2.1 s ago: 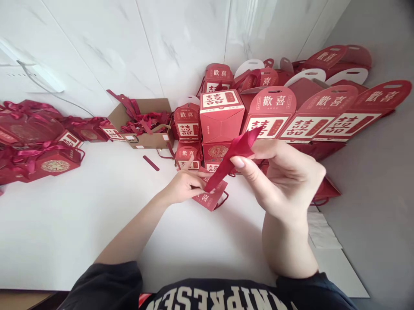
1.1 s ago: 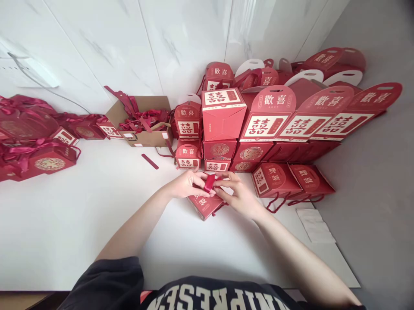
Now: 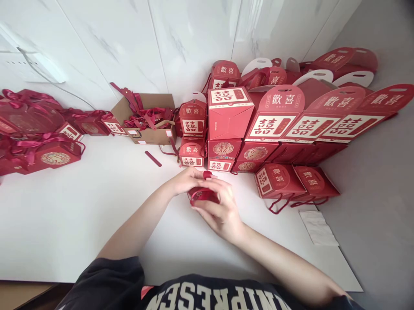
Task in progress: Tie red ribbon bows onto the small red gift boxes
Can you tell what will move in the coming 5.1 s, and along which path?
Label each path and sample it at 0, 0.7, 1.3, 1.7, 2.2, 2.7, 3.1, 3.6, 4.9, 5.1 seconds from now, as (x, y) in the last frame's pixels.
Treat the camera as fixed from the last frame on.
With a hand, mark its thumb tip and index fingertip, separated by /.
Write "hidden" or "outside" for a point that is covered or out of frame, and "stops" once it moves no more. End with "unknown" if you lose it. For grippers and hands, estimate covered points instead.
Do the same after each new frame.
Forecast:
small red gift box: (204, 197) (214, 194) (214, 204) (214, 204) (214, 204) (211, 203) stops
red satin ribbon: (203, 189) (204, 192) (232, 143) (226, 140) (229, 147) (234, 153) (227, 152) (228, 154) (214, 168) (217, 167)
left hand: (213, 185)/(212, 190) (215, 187)/(206, 197) (215, 147)/(218, 136) (220, 134)/(211, 125) (224, 173)/(228, 150) (219, 198)/(223, 181) (227, 141)/(230, 144) (231, 146)/(232, 146) (225, 149)/(224, 165) (228, 151)/(222, 166)
right hand: (196, 207)/(193, 206) (184, 226)/(181, 223) (250, 147)/(248, 144) (227, 153)/(222, 142) (229, 150)/(226, 150) (247, 132)/(248, 141) (237, 135)/(241, 125) (236, 139)/(243, 125) (241, 164)/(237, 161) (243, 162)/(243, 162)

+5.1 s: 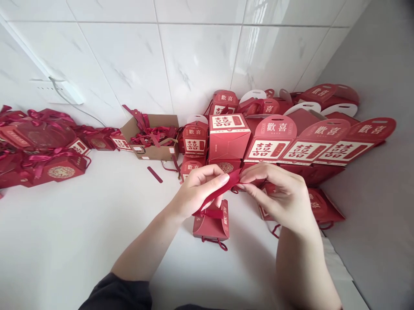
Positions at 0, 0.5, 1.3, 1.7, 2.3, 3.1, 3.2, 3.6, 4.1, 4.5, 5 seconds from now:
red satin ribbon: (219, 189) (218, 181) (229, 177) (231, 176) (239, 176) (240, 174) (241, 173) (235, 174) (242, 191) (238, 187) (236, 183)
left hand: (229, 175)/(223, 189) (224, 171)/(214, 172) (231, 185)/(222, 183) (232, 188)/(223, 185) (237, 189)/(228, 186) (237, 187)/(229, 182) (237, 187)/(229, 183) (235, 186)/(226, 173) (220, 232)/(230, 206) (216, 224)/(226, 210) (213, 224)/(219, 212)
right hand: (243, 186)/(243, 186) (241, 174)/(235, 177) (243, 172)/(241, 178) (246, 172)/(242, 178) (253, 167)/(247, 176) (258, 163)/(252, 173) (260, 162)/(254, 173) (240, 175)/(239, 186) (251, 180)/(250, 198) (252, 170)/(252, 189) (249, 165)/(249, 179)

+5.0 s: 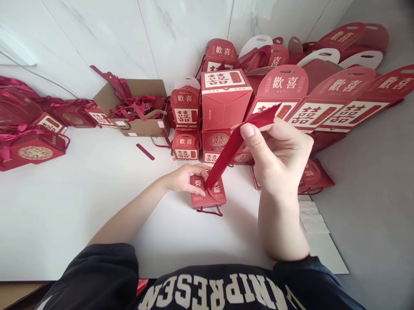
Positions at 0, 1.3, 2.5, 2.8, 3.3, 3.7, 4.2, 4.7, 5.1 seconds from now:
small red gift box: (208, 193) (209, 199) (207, 198) (214, 194) (216, 191) (210, 201) (207, 198) (207, 198) (212, 200)
red satin ribbon: (229, 152) (218, 180) (222, 192) (210, 193) (217, 188) (212, 189) (207, 192) (208, 193) (213, 204)
left hand: (206, 197)/(212, 185) (214, 197)/(210, 196) (215, 189)/(208, 196) (213, 190)/(206, 198) (212, 195)/(207, 197) (213, 197)/(209, 200) (208, 195)/(213, 198) (210, 196)/(213, 197) (208, 192)/(208, 197)
right hand: (246, 128)/(245, 146) (222, 192)/(217, 187) (208, 210)/(206, 214) (183, 209)/(179, 214) (185, 209)/(185, 210) (212, 192)/(216, 192) (220, 211)/(214, 209) (217, 219)/(213, 211) (218, 187)/(214, 186)

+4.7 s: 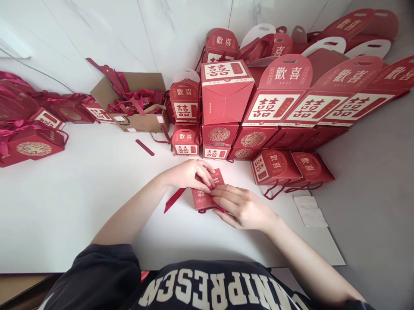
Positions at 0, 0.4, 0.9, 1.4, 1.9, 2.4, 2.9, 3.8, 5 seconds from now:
small red gift box: (207, 193) (212, 194) (209, 187) (208, 186) stops
red satin ribbon: (208, 188) (213, 198) (209, 197) (208, 195) stops
left hand: (210, 191)/(213, 191) (208, 186)/(208, 191) (204, 181)/(205, 184) (202, 181)/(204, 184) (203, 181)/(204, 184) (203, 180)/(202, 185) (203, 181)/(201, 185) (203, 181)/(200, 186) (205, 181)/(205, 183)
right hand: (217, 213)/(213, 205) (218, 181)/(214, 181) (212, 181)/(208, 183) (214, 182)/(208, 181) (213, 179)/(210, 181) (212, 179)/(209, 179) (212, 181)/(210, 179) (218, 178)/(215, 178) (212, 178)/(207, 178)

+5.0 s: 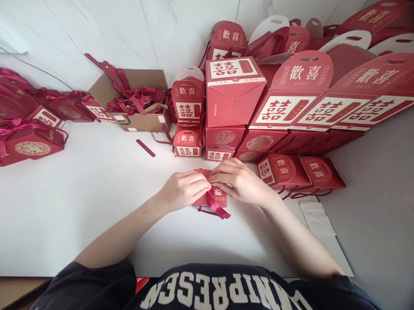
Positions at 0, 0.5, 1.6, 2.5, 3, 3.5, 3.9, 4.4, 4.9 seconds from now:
red satin ribbon: (213, 198) (213, 198) (215, 197) (216, 199) (219, 181) (225, 178) (222, 178) (220, 186) (215, 186)
right hand: (216, 183)/(211, 184) (220, 184)/(218, 181) (216, 177)/(214, 180) (215, 182)/(215, 184) (233, 163)/(226, 162) (242, 171)/(231, 169) (225, 166)/(228, 173) (220, 175)/(240, 188) (219, 188)/(225, 192)

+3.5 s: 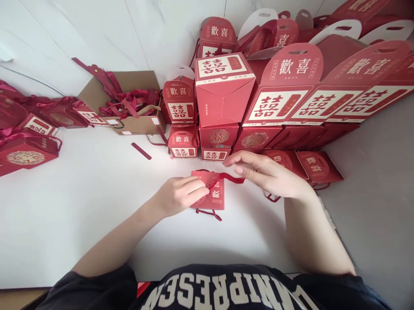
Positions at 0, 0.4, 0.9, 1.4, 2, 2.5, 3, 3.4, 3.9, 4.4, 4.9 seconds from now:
small red gift box: (208, 190) (209, 190) (208, 191) (208, 191) (207, 190) (206, 192) (207, 198) (209, 195) (207, 196) (207, 197) (203, 200)
red satin ribbon: (221, 178) (218, 178) (217, 187) (212, 187) (207, 186) (207, 189) (206, 197) (205, 194) stops
left hand: (202, 189)/(205, 194) (201, 190)/(205, 194) (202, 190)/(205, 195) (203, 190)/(205, 192) (198, 187)/(189, 192) (196, 191)/(184, 196) (198, 190)/(189, 196) (193, 197)/(185, 200) (180, 210)/(180, 209) (205, 190)/(203, 193) (204, 198)/(206, 188)
right hand: (237, 171)/(227, 169) (221, 166)/(224, 173) (215, 176)/(236, 187) (216, 189)/(222, 192) (224, 185)/(235, 191) (219, 190)/(235, 194) (218, 200)/(230, 207) (222, 191)/(236, 197) (222, 188)/(236, 195) (220, 189)/(232, 197) (219, 199)/(213, 202)

